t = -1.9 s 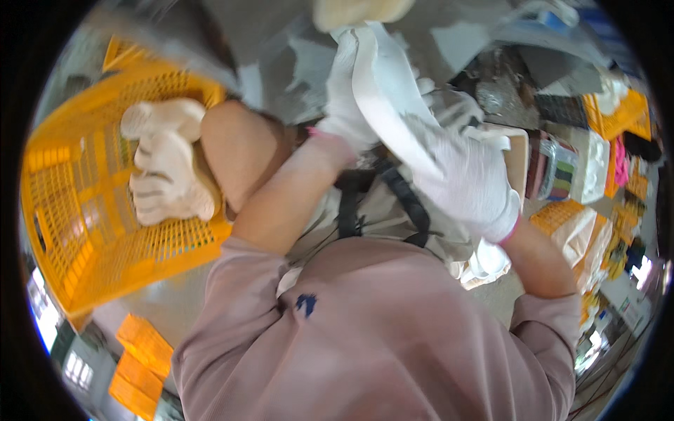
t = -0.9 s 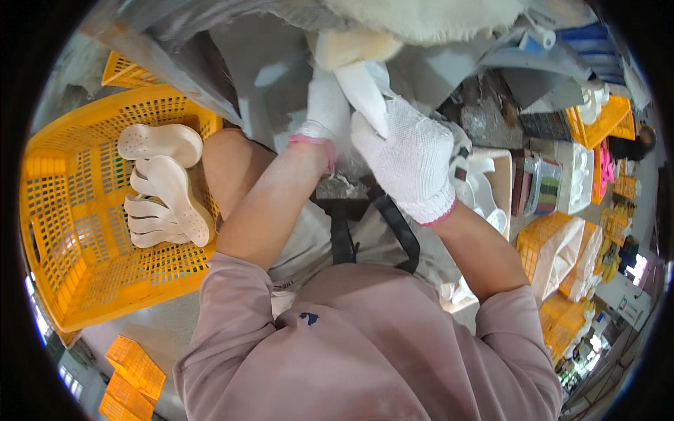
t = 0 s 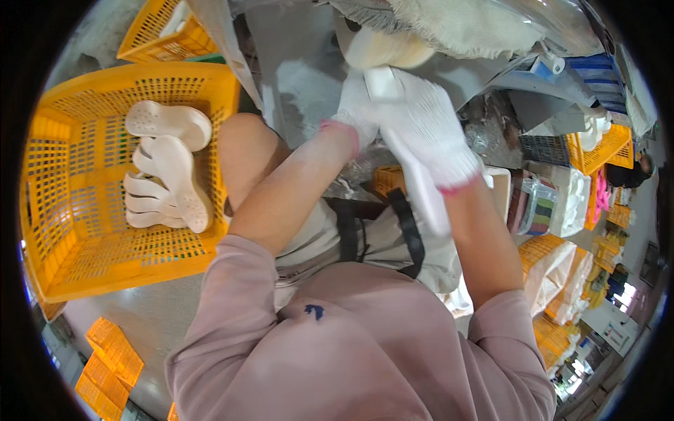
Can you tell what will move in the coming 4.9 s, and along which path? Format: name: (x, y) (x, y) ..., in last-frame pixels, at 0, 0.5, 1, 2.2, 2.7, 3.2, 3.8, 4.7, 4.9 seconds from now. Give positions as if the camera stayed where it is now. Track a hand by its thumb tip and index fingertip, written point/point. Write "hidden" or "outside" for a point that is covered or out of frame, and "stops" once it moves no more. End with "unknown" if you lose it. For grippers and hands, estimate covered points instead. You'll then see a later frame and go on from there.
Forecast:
white shoe sole: (409, 153) (398, 150) (379, 99) (388, 140) (410, 162) (405, 147) (405, 126) (467, 121) (470, 99)
left hand: (390, 68)/(396, 73) (372, 84)/(413, 94) (353, 55)/(373, 56) (364, 79)/(392, 78) (343, 89)/(384, 88) (367, 70)/(374, 63) (376, 65)/(387, 63) unknown
right hand: (365, 119)/(370, 106) (388, 216)/(406, 173) (373, 128)/(392, 99) (398, 207)/(408, 180) (430, 252)/(438, 230) (408, 215)/(425, 179) (404, 167)/(416, 134) (481, 134)/(471, 124) (484, 103)/(466, 98)

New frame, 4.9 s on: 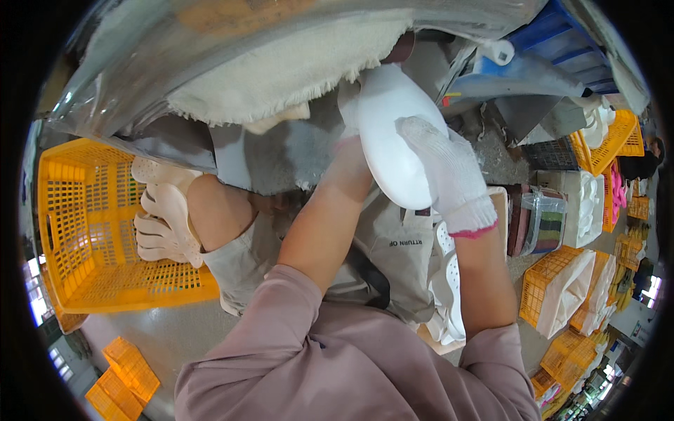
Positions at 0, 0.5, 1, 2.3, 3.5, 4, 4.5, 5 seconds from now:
white shoe sole: (394, 126) (404, 149) (359, 198) hidden hidden hidden hidden hidden
white shoe sole: (177, 219) (177, 219) (177, 219) (377, 214) (338, 158) (421, 155) (397, 93) (361, 177)
right hand: (404, 129)/(396, 125) (415, 164)/(411, 147) (370, 270)/(383, 240) (462, 233)/(462, 211) (383, 94)/(381, 91) (408, 208)/(450, 152) (393, 119)/(414, 91) (362, 100)/(380, 93)

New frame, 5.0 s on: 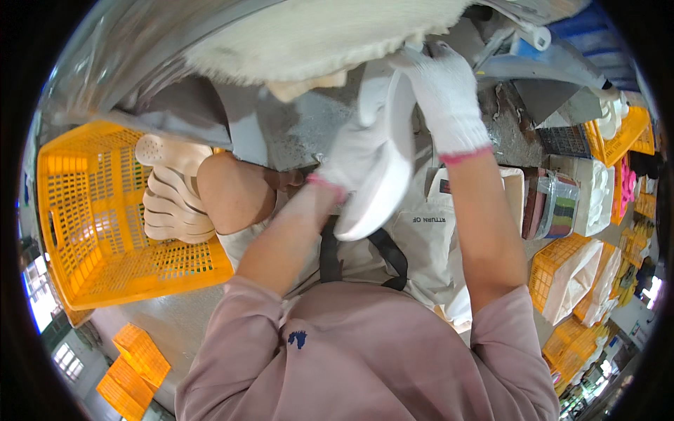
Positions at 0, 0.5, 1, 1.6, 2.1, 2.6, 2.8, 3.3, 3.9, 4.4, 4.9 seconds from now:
white shoe sole: (385, 153) (356, 152) (346, 104) (349, 94) (367, 147) (368, 182) (359, 169) (341, 115) (329, 111) (355, 140) (387, 180)
left hand: (389, 111)/(393, 114) (330, 89)/(380, 100) (338, 65)/(352, 56) (353, 86)/(353, 78) (337, 72)/(353, 70) (311, 94)/(359, 95) (308, 93)/(353, 90) (323, 81)/(347, 80) (314, 87)/(345, 76) (313, 79)/(351, 69) (327, 105)/(366, 97)
right hand: (395, 72)/(410, 66) (375, 206)/(356, 170) (345, 127)/(350, 114) (329, 109)/(339, 100) (318, 136)/(324, 116) (347, 216)/(366, 165) (351, 254)/(370, 216) (314, 152)/(339, 119) (305, 151)/(321, 114) (355, 200)/(370, 184) (403, 254)/(412, 226)

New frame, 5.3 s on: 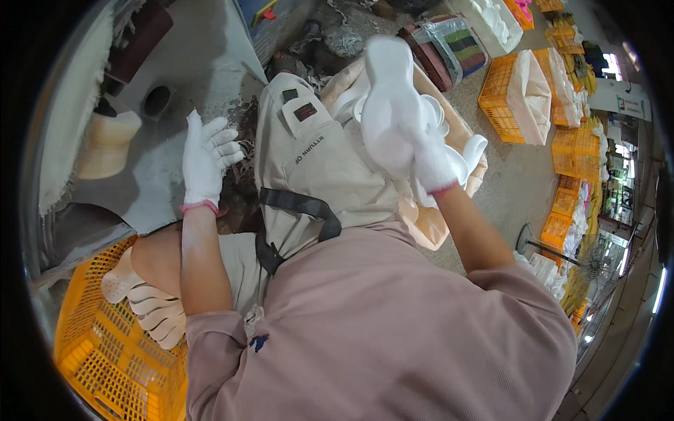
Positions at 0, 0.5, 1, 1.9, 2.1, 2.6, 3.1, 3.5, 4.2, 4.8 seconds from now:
white shoe sole: (390, 103) (376, 130) hidden hidden hidden hidden hidden hidden hidden hidden
white shoe sole: hidden hidden hidden (158, 296) (146, 268) (161, 318) (187, 339) (232, 300) (252, 58) (188, 82)
white shoe sole: hidden hidden hidden (160, 298) (154, 275) (158, 312) (163, 289) stops
left hand: (192, 115)/(223, 122) (216, 124)/(227, 139) (130, 265)/(138, 263) (141, 307)/(144, 329) (148, 276)/(134, 281) (153, 352)/(110, 327) (130, 331)/(123, 330) (203, 266)/(189, 250) (193, 67)/(206, 50) (165, 109)/(174, 111)
right hand: (401, 133)/(398, 120) (387, 160)/(413, 126) (389, 121)/(383, 104) (353, 71)/(351, 69) (352, 82)/(346, 78) (191, 305)/(132, 280) (177, 314)/(145, 307) (186, 239)/(171, 213) (277, 93)/(291, 34) (194, 60)/(195, 50)

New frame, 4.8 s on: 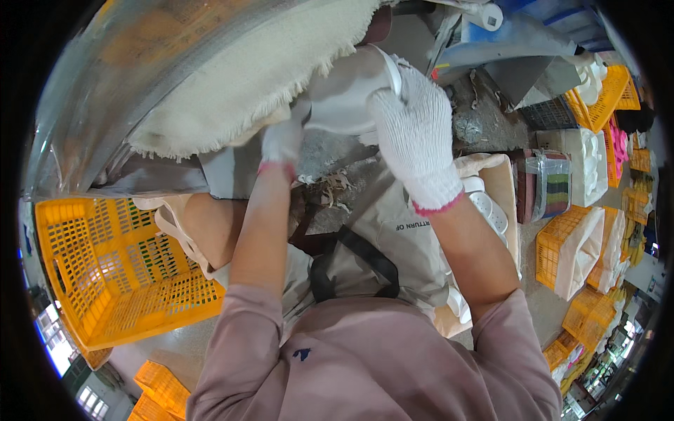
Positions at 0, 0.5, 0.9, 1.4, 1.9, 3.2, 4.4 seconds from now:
white shoe sole: (348, 95) (368, 165) (387, 77) (347, 172) (341, 157) (317, 180) (299, 142)
left hand: (304, 95)/(308, 100) (356, 116)/(358, 123) (358, 98)/(358, 82) (347, 140)/(350, 126) (295, 109)/(340, 100) (323, 115)/(328, 100) (298, 107)/(315, 98)
right hand: (382, 96)/(386, 84) (360, 113)/(368, 97) (382, 103)/(411, 78) (364, 82)/(372, 67) (375, 222)/(343, 185) (273, 194)/(279, 167) (282, 187)/(300, 148)

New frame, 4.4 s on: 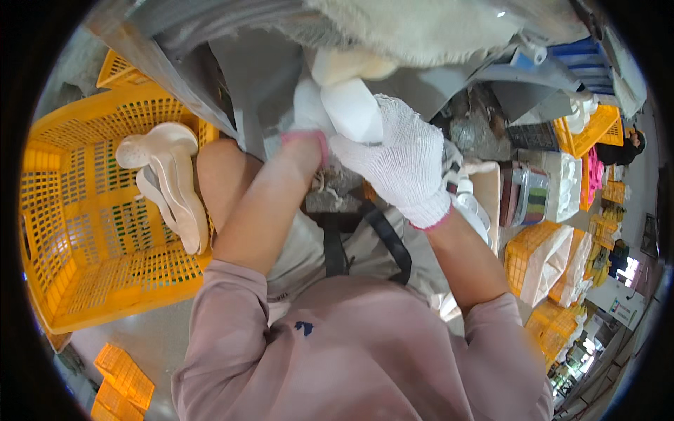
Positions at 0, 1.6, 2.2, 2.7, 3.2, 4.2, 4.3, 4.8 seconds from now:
white shoe sole: (181, 195) (181, 195) (166, 200) (287, 242) (424, 171) (398, 78) (385, 83) (447, 123)
white shoe sole: hidden hidden (150, 173) (163, 221) (166, 211) stops
left hand: (349, 77)/(363, 73) (406, 162)/(412, 152) (147, 194)/(148, 189) (113, 248)/(131, 237) (390, 116)/(397, 114) (351, 71)/(338, 65) (329, 100)/(301, 90) (416, 83)/(415, 89)
right hand: (342, 144)/(365, 111) (449, 258)/(460, 247) (422, 223)/(422, 204) (271, 267)/(261, 187) (457, 233)/(458, 205) (440, 91)/(440, 81) (429, 77)/(425, 68) (451, 146)/(459, 113)

